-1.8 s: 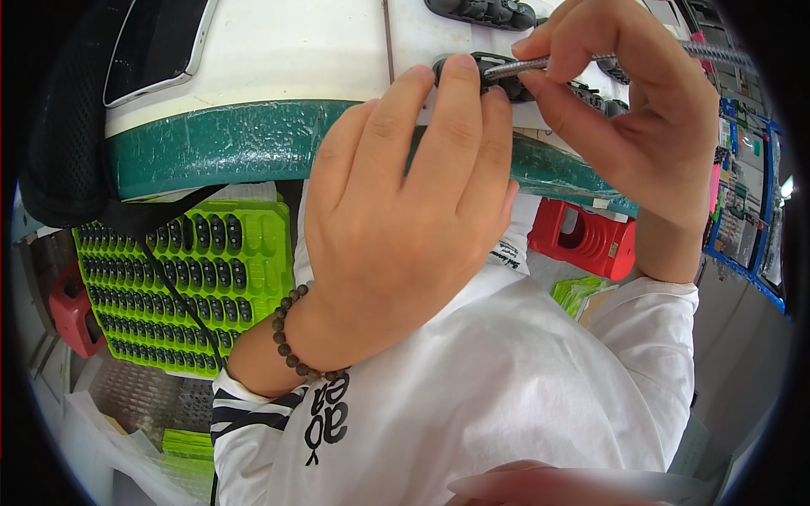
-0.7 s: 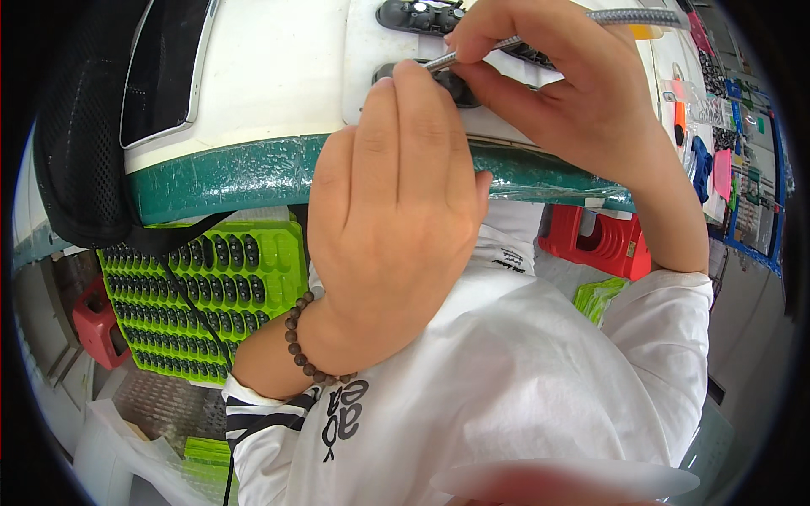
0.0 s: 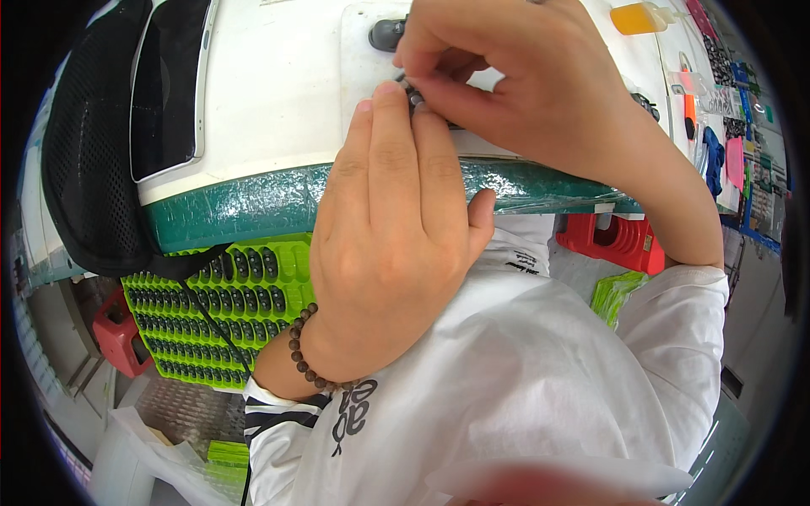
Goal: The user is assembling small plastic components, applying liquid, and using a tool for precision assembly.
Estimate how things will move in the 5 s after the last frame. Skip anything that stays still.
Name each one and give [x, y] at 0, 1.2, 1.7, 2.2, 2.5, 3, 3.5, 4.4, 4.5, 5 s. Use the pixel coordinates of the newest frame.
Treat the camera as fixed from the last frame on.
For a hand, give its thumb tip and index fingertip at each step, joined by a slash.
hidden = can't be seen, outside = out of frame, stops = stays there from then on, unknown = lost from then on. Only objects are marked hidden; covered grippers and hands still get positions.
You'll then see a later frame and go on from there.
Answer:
silver rod of stacked disc magnets: hidden [567, 36] [625, 68] [648, 119] [646, 135] [642, 142] [645, 134] [641, 104] [635, 98] [622, 76]
left hand: [462, 187]/[426, 102] [467, 200]/[457, 125] [472, 191]/[453, 120] [494, 215]/[469, 131] [505, 230]/[487, 142] [507, 241]/[510, 163] [507, 217]/[537, 148] [504, 171]/[524, 110] [495, 170]/[524, 111] [516, 202]/[521, 124]
right hand: [441, 70]/[463, 59] [490, 114]/[499, 94] [532, 96]/[557, 96] [578, 134]/[602, 140] [571, 142]/[594, 152] [564, 146]/[588, 149] [557, 145]/[578, 140] [547, 124]/[566, 124] [547, 118]/[560, 115] [544, 110]/[547, 93]

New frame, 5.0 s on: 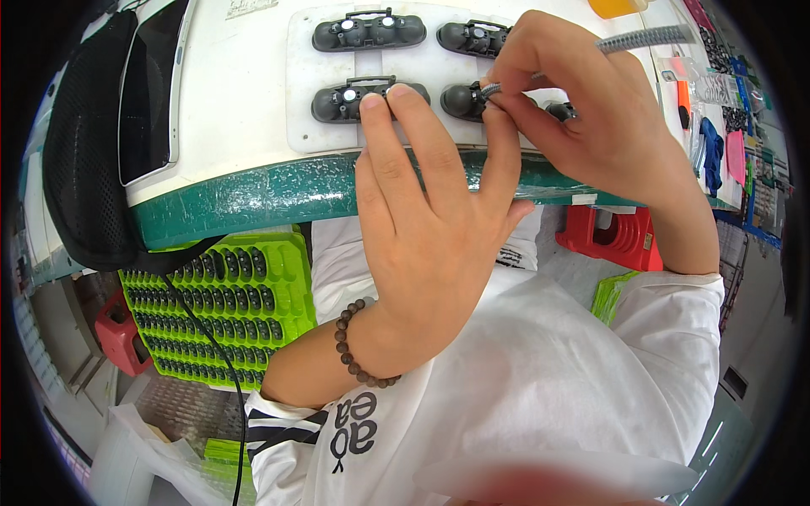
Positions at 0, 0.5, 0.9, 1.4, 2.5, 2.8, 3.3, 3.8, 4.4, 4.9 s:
silver rod of stacked disc magnets: [595, 49] [634, 86] [623, 102] [615, 71] [655, 131] [645, 121] [638, 99] [684, 122] [677, 143] [670, 143]
black oblong plastic component: [486, 101] [486, 101] [486, 101] [486, 101] [486, 101] [486, 101] [486, 101] [478, 105] [464, 112] [464, 112]
left hand: [494, 197]/[486, 112] [491, 210]/[485, 133] [489, 204]/[512, 138] [504, 193]/[494, 127] [501, 204]/[532, 141] [523, 161]/[555, 135] [515, 157]/[537, 136] [525, 179]/[551, 149] [521, 187]/[541, 146] [519, 187]/[542, 147]
right hand: [511, 95]/[508, 75] [570, 98]/[591, 71] [552, 113]/[558, 104] [544, 90]/[544, 75] [601, 133]/[622, 116] [591, 127]/[600, 115] [580, 123]/[575, 99] [630, 111]/[651, 98] [624, 134]/[652, 120] [615, 137]/[646, 123]

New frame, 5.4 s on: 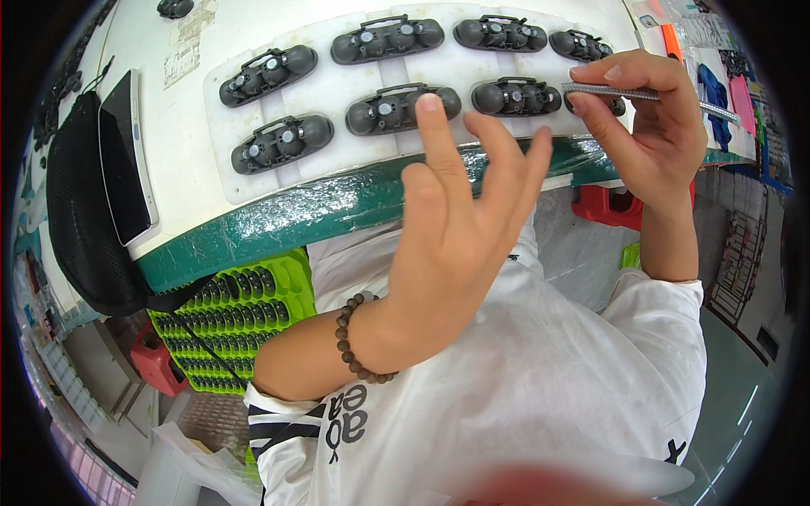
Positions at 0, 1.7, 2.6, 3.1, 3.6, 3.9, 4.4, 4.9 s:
silver rod of stacked disc magnets: [651, 95] [556, 49] [538, 15] [636, 43] [644, 78] [624, 87] [621, 89] [631, 79]
left hand: [476, 176]/[516, 138] [456, 191]/[436, 159] [471, 196]/[457, 149] [484, 194]/[461, 146] [456, 190]/[440, 149] [467, 192]/[478, 126] [478, 154]/[506, 117] [485, 146]/[521, 112]
right hand: [583, 101]/[611, 78] [484, 96]/[467, 82] [469, 69]/[439, 46] [587, 61]/[607, 22] [586, 89]/[608, 52] [565, 104]/[576, 63] [557, 100]/[549, 73] [562, 100]/[548, 70]

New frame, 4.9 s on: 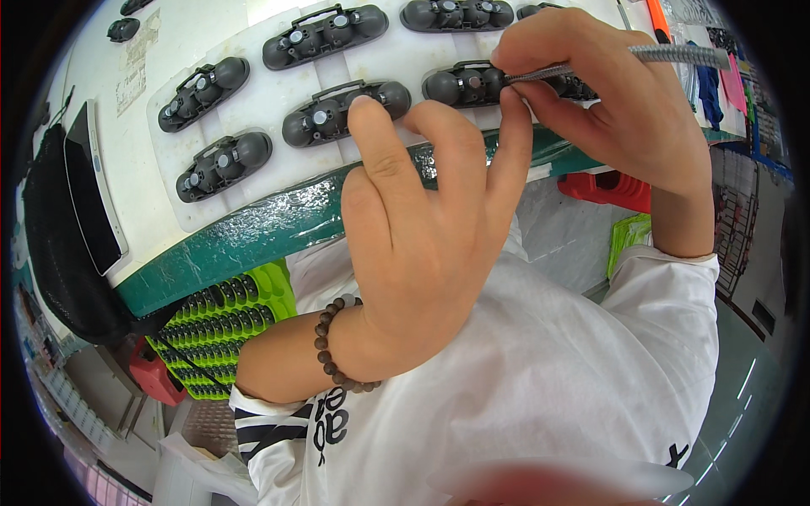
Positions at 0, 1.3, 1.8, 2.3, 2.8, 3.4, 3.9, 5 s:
silver rod of stacked disc magnets: [615, 57] [623, 114] [624, 135] [647, 111] [676, 111] [682, 89] [664, 77] [668, 75]
left hand: [449, 141]/[488, 99] [464, 192]/[525, 132] [457, 211]/[523, 142] [421, 213]/[394, 136] [505, 196]/[491, 131] [558, 160]/[559, 134] [567, 160]/[563, 128] [567, 188]/[566, 145]
right hand: [534, 83]/[515, 50] [562, 128]/[524, 87] [560, 142]/[521, 92] [574, 124]/[536, 88] [637, 110]/[645, 71] [632, 123]/[624, 93] [609, 95]/[606, 79] [597, 87]/[592, 72]

